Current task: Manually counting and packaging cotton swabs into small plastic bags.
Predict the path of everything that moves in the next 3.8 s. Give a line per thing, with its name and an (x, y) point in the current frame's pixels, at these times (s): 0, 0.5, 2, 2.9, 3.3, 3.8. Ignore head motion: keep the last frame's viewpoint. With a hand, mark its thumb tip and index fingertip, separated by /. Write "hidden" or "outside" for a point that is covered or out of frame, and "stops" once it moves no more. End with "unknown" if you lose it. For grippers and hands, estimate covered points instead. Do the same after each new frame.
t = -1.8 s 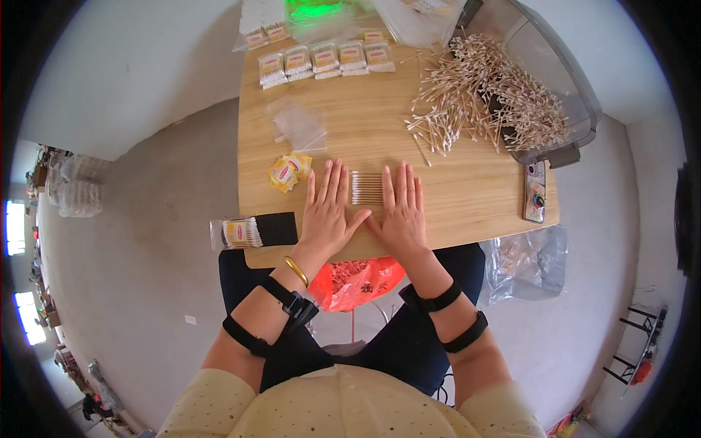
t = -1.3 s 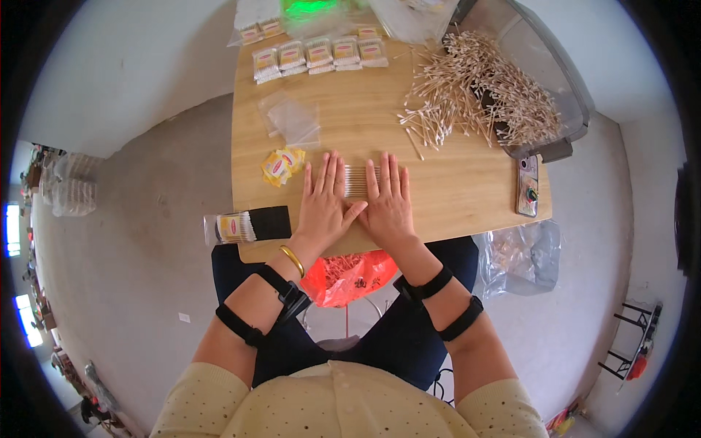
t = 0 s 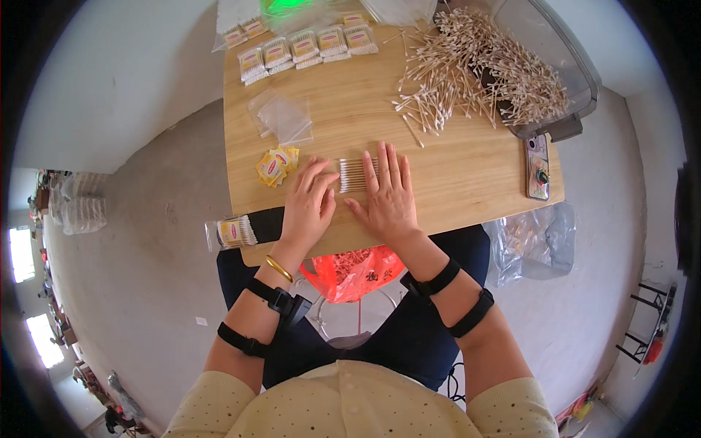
row of cotton swabs: hidden hidden (335, 186) (267, 222) (264, 222) (249, 227)
left hand: (330, 191)/(335, 176) (329, 196)/(336, 180) (206, 236)/(197, 228) (218, 210)/(237, 218) (213, 210)/(227, 225) (215, 212)/(228, 222)

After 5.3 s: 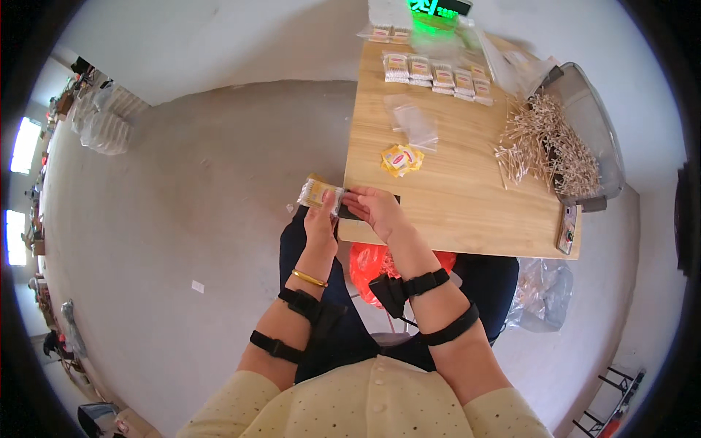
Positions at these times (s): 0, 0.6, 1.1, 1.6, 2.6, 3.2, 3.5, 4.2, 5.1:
small clear swab bag with yellow label: (320, 195) (296, 195) (357, 232) (391, 278) (436, 322) (452, 310) (461, 290) (467, 245) (441, 221)
left hand: (329, 191)/(326, 188) (304, 195)/(305, 187) (344, 237)/(356, 219) (370, 270)/(384, 246) (426, 298)/(427, 270) (448, 297)/(446, 271) (450, 271)/(448, 260) (464, 234)/(461, 230) (441, 217)/(427, 217)
right hand: (355, 197)/(348, 185) (323, 207)/(325, 206) (408, 243)/(411, 231) (444, 289)/(451, 278) (475, 300)/(481, 290) (478, 280)/(472, 269) (478, 264)/(473, 256) (470, 236)/(471, 230) (444, 220)/(454, 225)

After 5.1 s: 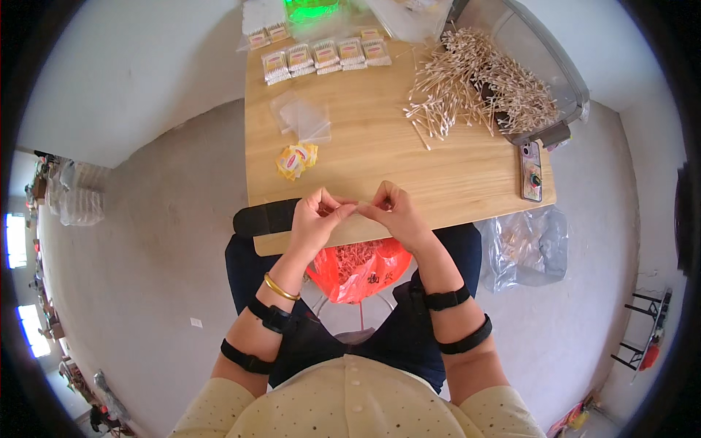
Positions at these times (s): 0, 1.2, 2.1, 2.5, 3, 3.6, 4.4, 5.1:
small clear swab bag with yellow label: (353, 210) (350, 206) (354, 212) (358, 213) (359, 219) (358, 248) (347, 347) (342, 374)
left hand: (352, 205)/(338, 210) (363, 216)/(368, 202) (350, 204)/(349, 200) (354, 208)/(346, 211) (353, 210)/(342, 210) (365, 255)/(360, 237) (338, 327)/(328, 300) (325, 398)/(261, 402)
right hand: (358, 207)/(374, 208) (357, 204)/(361, 182) (364, 204)/(370, 197) (367, 202)/(376, 205) (364, 210)/(375, 211) (356, 248)/(363, 223) (364, 333)/(363, 304) (396, 312)/(381, 312)

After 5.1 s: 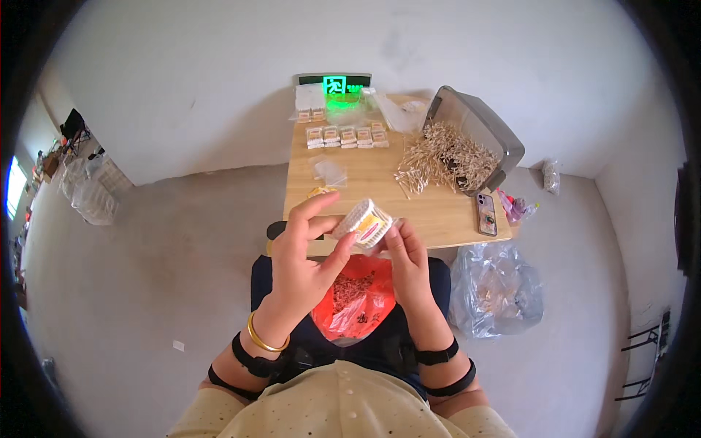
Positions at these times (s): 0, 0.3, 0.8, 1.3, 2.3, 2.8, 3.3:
small clear swab bag with yellow label: (365, 224) (363, 236) (355, 228) (352, 217) (317, 157) (311, 135) (315, 131)
left hand: (354, 239)/(335, 198) (369, 246)/(357, 209) (348, 235)/(336, 191) (338, 219)/(342, 215) (313, 159)/(314, 162) (308, 131)/(302, 138) (327, 171)/(315, 166)
right hand: (389, 227)/(380, 234) (373, 241)/(369, 232) (375, 237)/(374, 234) (366, 230)/(358, 232) (370, 195)/(373, 196) (375, 210)/(377, 206) (373, 207)/(375, 205)

